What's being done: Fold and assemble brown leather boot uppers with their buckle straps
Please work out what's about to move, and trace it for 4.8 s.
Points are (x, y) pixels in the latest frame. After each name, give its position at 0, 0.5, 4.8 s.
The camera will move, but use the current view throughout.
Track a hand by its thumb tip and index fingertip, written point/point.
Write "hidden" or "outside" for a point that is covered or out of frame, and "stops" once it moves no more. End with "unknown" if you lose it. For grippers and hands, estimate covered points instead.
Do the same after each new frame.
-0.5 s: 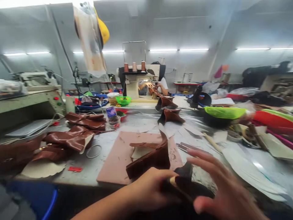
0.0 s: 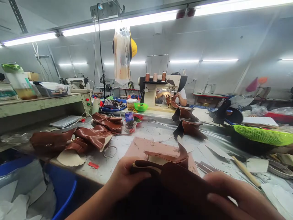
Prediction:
brown leather boot upper: (172, 157) (172, 157) (166, 169)
brown leather cuff strap piece: (174, 186) (160, 179) (170, 193)
left hand: (152, 176)/(156, 171) (141, 189)/(148, 164) (168, 189)/(170, 181)
right hand: (207, 193)/(201, 182) (190, 197)/(191, 202) unknown

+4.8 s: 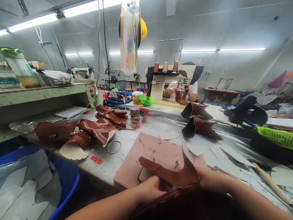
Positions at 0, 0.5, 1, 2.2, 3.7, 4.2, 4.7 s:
brown leather boot upper: (176, 174) (169, 172) (166, 172) (185, 200) (202, 193) (202, 195) (211, 204)
brown leather cuff strap piece: (183, 205) (183, 205) (183, 205) (180, 196) (205, 181) stops

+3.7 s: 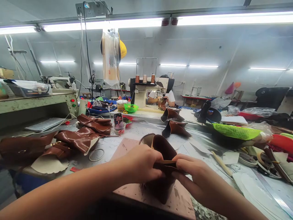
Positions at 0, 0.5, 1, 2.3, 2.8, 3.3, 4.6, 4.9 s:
brown leather boot upper: (161, 174) (159, 174) (160, 176) (179, 183) (180, 185) (179, 192) (170, 193) (165, 191)
brown leather cuff strap piece: (166, 166) (165, 164) (162, 163) (181, 174) (184, 180) (188, 186) (177, 180) (173, 179)
left hand: (161, 175)/(159, 168) (159, 169)/(161, 170) (159, 173)/(156, 168) (175, 187)/(177, 171) (169, 177)/(170, 172) (170, 187)/(178, 188) (169, 181)/(169, 182) (177, 181)/(162, 176)
right hand: (176, 171)/(178, 181) (170, 174)/(169, 175) (172, 173)/(161, 174) (195, 189)/(200, 195) (196, 199)/(215, 208) (228, 216)/outside (190, 206)/(192, 193) (190, 203)/(178, 189)

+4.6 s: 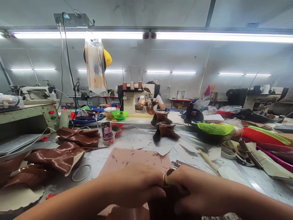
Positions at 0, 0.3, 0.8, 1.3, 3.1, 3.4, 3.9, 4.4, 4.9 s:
brown leather boot upper: (161, 207) (157, 206) (154, 202) (156, 194) (141, 178) (157, 163) (136, 183) (141, 184) (140, 182)
brown leather cuff strap piece: (168, 189) (165, 189) (164, 181) (162, 169) (131, 156) (130, 149) hidden hidden hidden
left hand: (160, 193)/(160, 193) (168, 191)/(154, 188) (163, 184)/(158, 178) (159, 173)/(152, 167) (137, 142)/(134, 143) (129, 142)/(130, 142) (113, 179)/(121, 184) (126, 207)/(130, 185) outside/(127, 192)
right hand: (182, 217)/(183, 202) (182, 213)/(169, 201) (171, 196)/(177, 187) (172, 185)/(176, 183) (146, 195)/(141, 188) (153, 189)/(154, 182) (167, 166)/(163, 166) (148, 166)/(148, 163) unknown

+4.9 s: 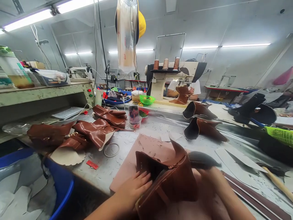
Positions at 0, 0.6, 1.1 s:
brown leather boot upper: (169, 177) (171, 188) (164, 177)
left hand: (146, 207)/(154, 182) (143, 197)/(153, 182) (136, 177)/(145, 168)

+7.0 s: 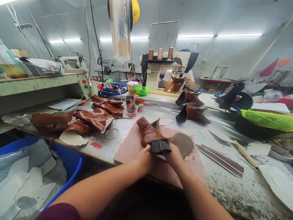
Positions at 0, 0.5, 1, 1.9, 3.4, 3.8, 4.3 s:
brown leather boot upper: (153, 136) (153, 137) (154, 138) (155, 136) (158, 134) (158, 136) (157, 141)
left hand: (155, 158)/(159, 156) (164, 161)/(165, 146) (163, 167)/(160, 147) (171, 180)/(171, 160) (173, 157)/(177, 151) (174, 162)/(176, 158) (167, 197)/(168, 169)
right hand: (162, 147)/(157, 141) (167, 155)/(161, 149) (170, 149)/(168, 148) (171, 159)/(164, 152) (188, 161)/(180, 157) (181, 149)/(178, 145) (177, 161)/(180, 160)

